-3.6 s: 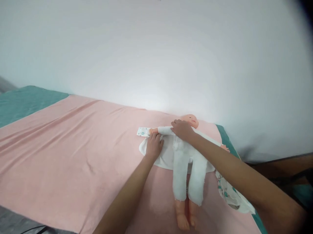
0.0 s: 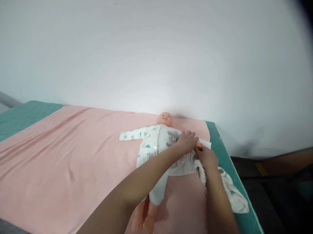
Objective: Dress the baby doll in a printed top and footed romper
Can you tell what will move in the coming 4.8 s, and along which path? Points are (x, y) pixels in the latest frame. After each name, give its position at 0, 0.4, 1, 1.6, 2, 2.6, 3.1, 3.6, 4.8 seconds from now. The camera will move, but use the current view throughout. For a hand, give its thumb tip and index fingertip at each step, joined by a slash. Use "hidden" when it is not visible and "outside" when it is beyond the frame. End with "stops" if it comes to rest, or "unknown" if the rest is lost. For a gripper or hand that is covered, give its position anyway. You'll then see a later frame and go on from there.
left hand: (192, 144)/(194, 141) (191, 139)/(193, 137) (185, 140)/(183, 139) (175, 128)/(173, 123) (162, 123)/(165, 121) (140, 148)/(142, 143) (139, 170)/(144, 163) (134, 172)/(138, 170) (127, 127)/(129, 125)
right hand: (195, 148)/(198, 152) (200, 144)/(201, 148) (209, 136)/(208, 139) (168, 147)/(167, 137) (161, 152)/(161, 143) (162, 153)/(159, 142) (174, 173)/(177, 160) (177, 177)/(179, 167) (196, 136)/(197, 136)

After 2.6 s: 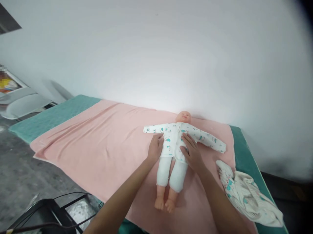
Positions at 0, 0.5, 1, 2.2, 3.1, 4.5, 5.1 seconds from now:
white printed baby top: (178, 140) (178, 142) (178, 142) (182, 137) (184, 136) (179, 134) (182, 135)
left hand: (163, 139)/(164, 136) (159, 159)/(164, 154) (156, 159)/(159, 158) (150, 120)/(152, 119) (170, 144)/(172, 138) (157, 134)/(159, 133) (165, 134)/(164, 129)
right hand: (183, 147)/(181, 136) (192, 167)/(196, 157) (195, 172)/(198, 163) (217, 137)/(218, 137) (204, 124)/(203, 124) (169, 131)/(170, 132) (181, 148)/(187, 136)

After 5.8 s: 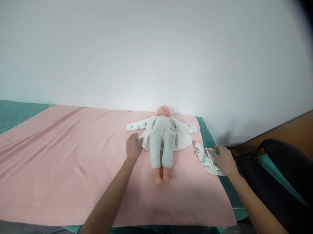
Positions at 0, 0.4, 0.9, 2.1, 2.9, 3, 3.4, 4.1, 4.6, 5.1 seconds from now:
white printed romper pants: (210, 160) (210, 160) (210, 160) (210, 160) (212, 164) (214, 164) (212, 155) (120, 199) (152, 167) (156, 172)
left hand: (142, 138)/(137, 134) (140, 138)/(138, 134) (135, 139)/(133, 137) (131, 136)/(130, 134) (137, 147)/(141, 144) (136, 146)/(141, 143) (163, 141)/(167, 134) (124, 143)/(121, 136) (150, 149)/(155, 145) (162, 154)/(165, 151)
right hand: (211, 151)/(212, 149) (194, 159)/(191, 153) (178, 150)/(175, 150) (186, 123)/(186, 124) (220, 170)/(219, 165) (224, 170)/(223, 168) (214, 138)/(214, 139) (146, 160)/(156, 151) (151, 130)/(153, 138) (167, 126)/(165, 126)

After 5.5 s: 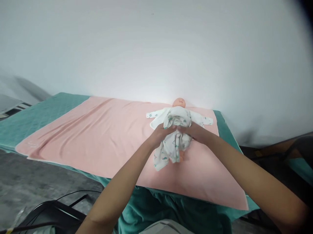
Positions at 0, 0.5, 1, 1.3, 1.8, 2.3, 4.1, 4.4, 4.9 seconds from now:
white printed romper pants: (173, 138) (178, 151) (180, 163) (181, 164) (180, 162) (183, 154) (192, 141) (195, 147) (198, 149)
left hand: (178, 128)/(179, 128) (178, 143)/(179, 142) (182, 161)/(181, 159) (185, 162)/(188, 161) (185, 150)/(187, 149) (190, 140)/(190, 141) (195, 132)/(190, 130) (198, 144)/(190, 143) (198, 158)/(195, 146)
right hand: (178, 129)/(174, 127) (180, 150)/(177, 149) (184, 161)/(179, 157) (186, 157)/(183, 155) (191, 151)/(191, 151) (190, 139)/(184, 139) unknown

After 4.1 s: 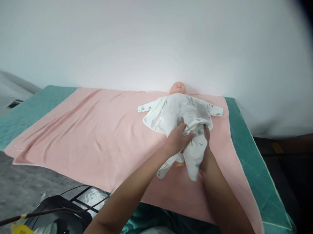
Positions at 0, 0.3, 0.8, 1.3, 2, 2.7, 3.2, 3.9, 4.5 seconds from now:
white printed romper pants: (191, 146) (195, 155) (198, 160) (189, 154) (190, 153) (181, 137) (173, 135) (171, 132) (171, 149)
left hand: (195, 137)/(189, 132) (199, 156)/(188, 150) (196, 180)/(194, 157) (182, 149)/(183, 142) (192, 145)/(188, 144) (180, 125)/(176, 125) (174, 125)/(173, 127) (169, 122)/(172, 123) (164, 148)/(169, 139)

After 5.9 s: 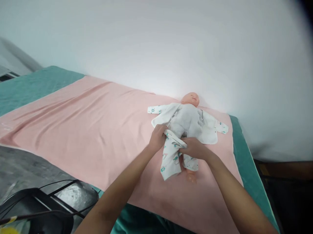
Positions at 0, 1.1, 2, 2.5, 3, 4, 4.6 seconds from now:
white printed romper pants: (176, 155) (184, 142) (186, 140) (186, 139) (185, 140) stops
left hand: (164, 132)/(169, 131) (184, 127)/(182, 126) (191, 121)/(186, 123) (188, 125)/(178, 121) (177, 112)/(171, 115) (179, 119)/(182, 118) (173, 116)/(175, 115)
right hand: (181, 150)/(179, 149) (191, 122)/(188, 123) (192, 121)/(194, 120) (192, 125)/(193, 125) (204, 119)/(204, 122) (198, 124)/(196, 122) (200, 121)/(200, 121)

